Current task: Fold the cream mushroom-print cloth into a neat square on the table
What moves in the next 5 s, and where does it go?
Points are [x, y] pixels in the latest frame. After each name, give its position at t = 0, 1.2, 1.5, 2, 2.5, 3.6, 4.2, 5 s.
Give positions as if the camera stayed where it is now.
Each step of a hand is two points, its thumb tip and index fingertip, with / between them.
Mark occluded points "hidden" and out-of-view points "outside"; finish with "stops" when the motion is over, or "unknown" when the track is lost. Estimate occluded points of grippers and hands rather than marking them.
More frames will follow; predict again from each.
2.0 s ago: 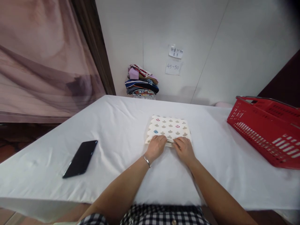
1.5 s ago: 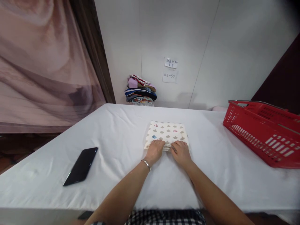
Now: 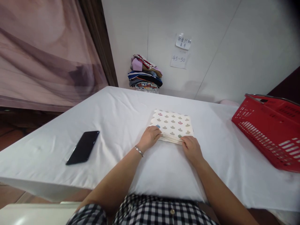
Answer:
left hand: [162, 134]/[161, 136] [149, 136]/[153, 135] [147, 137]/[152, 136] [160, 128]/[160, 124] [160, 132]/[160, 125] [165, 119]/[161, 113] [159, 116]/[153, 113] [153, 125]/[145, 123]
right hand: [184, 142]/[180, 139] [185, 143]/[182, 141] [185, 145]/[182, 143] [183, 143]/[182, 147] [175, 124]/[177, 118] [178, 120]/[182, 116] [185, 129]/[189, 123] [189, 132]/[192, 128]

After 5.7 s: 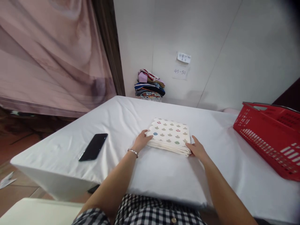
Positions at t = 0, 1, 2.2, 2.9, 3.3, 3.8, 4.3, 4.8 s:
left hand: [152, 136]/[148, 131] [151, 138]/[148, 131] [152, 139]/[149, 132] [150, 130]/[147, 132] [155, 121]/[152, 125] [156, 121]/[151, 122] unknown
right hand: [186, 143]/[192, 136] [152, 126]/[155, 121] [182, 135]/[187, 130] [186, 141]/[191, 137] stops

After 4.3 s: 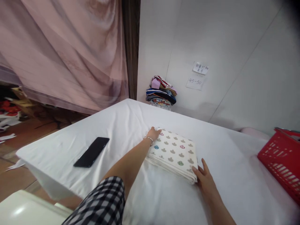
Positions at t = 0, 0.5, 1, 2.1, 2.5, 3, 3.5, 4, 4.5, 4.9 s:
right hand: [193, 164]/[203, 159] [195, 166]/[203, 160] [195, 169]/[205, 161] [193, 170]/[198, 160] [193, 166]/[196, 155] [180, 155]/[181, 150] [180, 143]/[184, 138] [180, 143]/[184, 139] [184, 147]/[188, 142] [189, 163]/[198, 156]

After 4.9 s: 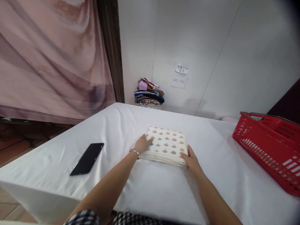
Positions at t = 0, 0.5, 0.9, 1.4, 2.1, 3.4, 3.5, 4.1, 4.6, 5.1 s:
left hand: [152, 139]/[147, 137] [149, 140]/[145, 137] [150, 141]/[146, 137] [153, 144]/[149, 138] [154, 144]/[149, 138] [153, 146]/[150, 139] stops
right hand: [182, 151]/[188, 145] [185, 148]/[189, 146] [184, 146]/[191, 143] [196, 150]/[200, 146] [191, 163]/[192, 156] [172, 161]/[173, 151] [171, 159]/[172, 150] [151, 154]/[150, 146] [150, 136]/[152, 130] [166, 133]/[168, 128]

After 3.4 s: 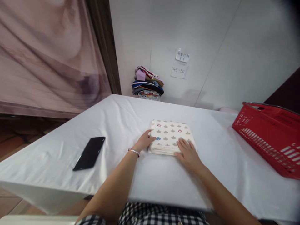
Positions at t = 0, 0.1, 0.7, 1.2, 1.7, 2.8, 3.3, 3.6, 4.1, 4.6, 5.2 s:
right hand: [176, 151]/[176, 142] [175, 150]/[176, 141] [155, 146]/[154, 138] [152, 128]/[154, 122] [169, 125]/[170, 120] [177, 134]/[178, 128] [159, 149]/[160, 138] [157, 155]/[158, 142] [189, 137]/[193, 134] unknown

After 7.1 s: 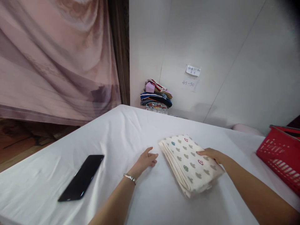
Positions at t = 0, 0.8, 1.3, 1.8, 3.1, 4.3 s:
cream mushroom-print cloth: [190, 162] [195, 169] [194, 169] [192, 168] [195, 169] [195, 169]
left hand: [159, 153]/[153, 148] [176, 159]/[166, 155] [180, 162]/[168, 155] unknown
right hand: [198, 151]/[199, 153] [206, 164]/[205, 167] [208, 165]/[205, 168] [207, 163]/[208, 162] [176, 169]/[179, 171] [179, 170]/[180, 172]

